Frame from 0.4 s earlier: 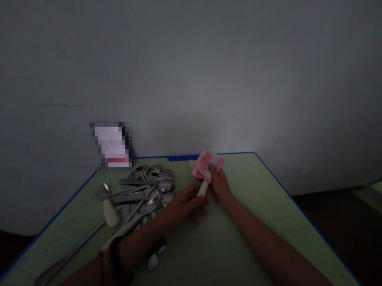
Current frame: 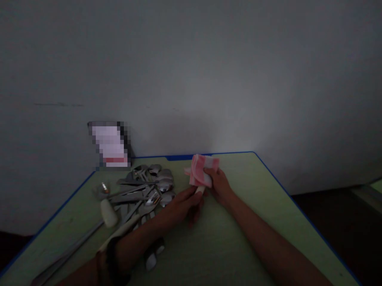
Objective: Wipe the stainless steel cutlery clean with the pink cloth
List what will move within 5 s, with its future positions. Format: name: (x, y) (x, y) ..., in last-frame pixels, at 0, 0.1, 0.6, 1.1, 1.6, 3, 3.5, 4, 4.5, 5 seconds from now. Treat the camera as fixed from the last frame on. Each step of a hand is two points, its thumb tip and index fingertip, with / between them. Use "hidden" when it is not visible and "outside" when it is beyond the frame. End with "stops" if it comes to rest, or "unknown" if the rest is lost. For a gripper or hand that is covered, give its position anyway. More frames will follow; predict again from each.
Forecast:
right hand: (206, 170)/(204, 169) (205, 170)/(203, 169) (205, 168)/(202, 168) (205, 169)/(201, 169) (205, 169)/(201, 170) (213, 161)/(205, 169) (207, 165)/(202, 168) stops

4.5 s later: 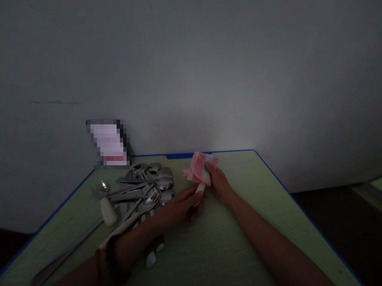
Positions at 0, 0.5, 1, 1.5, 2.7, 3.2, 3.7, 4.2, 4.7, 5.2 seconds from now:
pink and white cloth: (201, 168) (200, 167) (200, 167) (200, 167) (200, 167) (200, 168) (200, 168) (200, 168) (211, 160) (212, 159)
fork with cream handle: (201, 188) (201, 188) (201, 188) (201, 188) (201, 188) (201, 188) (201, 188) (201, 188) (208, 182) (209, 182)
right hand: (207, 163)/(201, 167) (206, 163)/(201, 166) (206, 164)/(200, 166) (206, 164)/(200, 167) (206, 164)/(201, 168) (206, 164)/(200, 167) (206, 164)/(200, 167) (206, 164)/(200, 167) (216, 159)/(211, 160) (218, 158)/(214, 158)

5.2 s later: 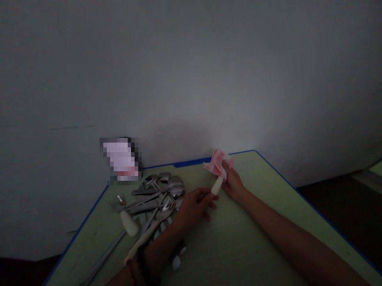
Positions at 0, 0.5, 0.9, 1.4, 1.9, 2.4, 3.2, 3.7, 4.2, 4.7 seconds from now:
left hand: (215, 194)/(215, 195) (214, 197)/(213, 199) (213, 197)/(210, 201) (211, 201)/(210, 203) (217, 200)/(213, 206) (219, 201)/(215, 200) (218, 202)/(215, 201) (219, 203)/(216, 204) (221, 209)/(217, 207) (221, 209)/(218, 208)
right hand: (224, 161)/(219, 161) (226, 160)/(220, 161) (225, 161)/(219, 162) (224, 161)/(218, 164) (224, 161)/(217, 164) (226, 160)/(219, 166) (226, 161)/(221, 167) (225, 161)/(218, 166) (224, 162)/(215, 166) (223, 162)/(213, 167)

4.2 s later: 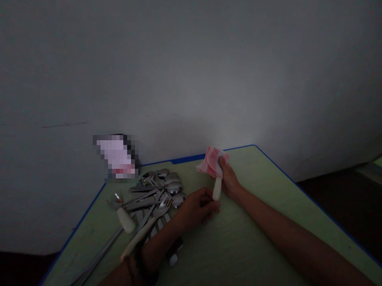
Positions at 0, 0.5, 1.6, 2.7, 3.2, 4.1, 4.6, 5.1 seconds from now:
pink and white cloth: (212, 161) (211, 162) (210, 162) (209, 164) (207, 167) stops
fork with cream handle: (217, 187) (218, 187) (217, 188) (211, 184) (209, 189) (208, 190) stops
left hand: (219, 205)/(215, 203) (219, 205)/(216, 204) (220, 205)/(216, 205) (214, 193)/(215, 193) (215, 197)/(214, 203) (216, 196)/(210, 208) (217, 200)/(209, 211) (217, 200)/(209, 211)
right hand: (222, 158)/(213, 162) (221, 158)/(212, 163) (220, 158)/(210, 163) (214, 162)/(210, 163) (211, 166)/(207, 168) stops

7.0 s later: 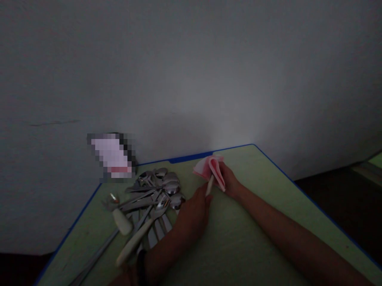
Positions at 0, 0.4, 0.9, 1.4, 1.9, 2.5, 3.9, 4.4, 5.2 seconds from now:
pink and white cloth: (211, 169) (211, 171) (217, 167) (207, 175) (215, 169) (207, 176) (204, 176) (209, 169) (209, 166)
fork with cream handle: (210, 184) (208, 192) (213, 186) (209, 200) (213, 189) (210, 206) (208, 196) (208, 193) (208, 190)
left hand: (209, 196)/(210, 186) (213, 201)/(210, 194) (212, 201)/(209, 205) (212, 197)/(214, 196) (214, 200)/(212, 206) (211, 197)/(212, 208) (214, 202)/(211, 207) (212, 200)/(210, 206) (212, 199)/(211, 203)
right hand: (214, 162)/(211, 170) (212, 162)/(206, 168) (220, 156)/(213, 164) (208, 165)/(206, 170) (219, 157)/(212, 164) (207, 167)/(205, 170) (206, 169)/(203, 175) (212, 163)/(209, 164) (220, 157)/(208, 163)

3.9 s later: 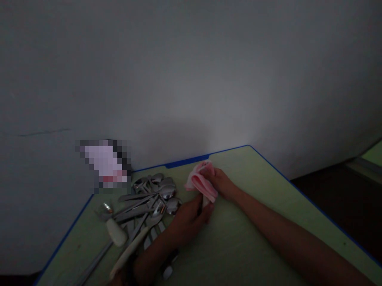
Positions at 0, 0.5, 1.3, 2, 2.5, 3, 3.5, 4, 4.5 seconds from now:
pink and white cloth: (201, 180) (206, 173) (206, 169) (207, 168) (205, 174) (207, 169) stops
fork with cream handle: (206, 200) (205, 197) (206, 194) (211, 189) (209, 190) (211, 187) stops
left hand: (211, 206)/(209, 212) (209, 204)/(208, 210) (210, 203)/(209, 207) (211, 204)/(210, 208) (210, 200)/(208, 214) (208, 198)/(209, 200) (210, 199)/(210, 202) (209, 198)/(210, 202) (210, 202)/(210, 204)
right hand: (203, 172)/(200, 179) (209, 166)/(206, 167) (216, 159)/(205, 166) (215, 161)/(209, 167) (210, 164)/(206, 168) (212, 162)/(208, 167) (212, 162)/(207, 166) (214, 161)/(210, 163) (214, 161)/(209, 164)

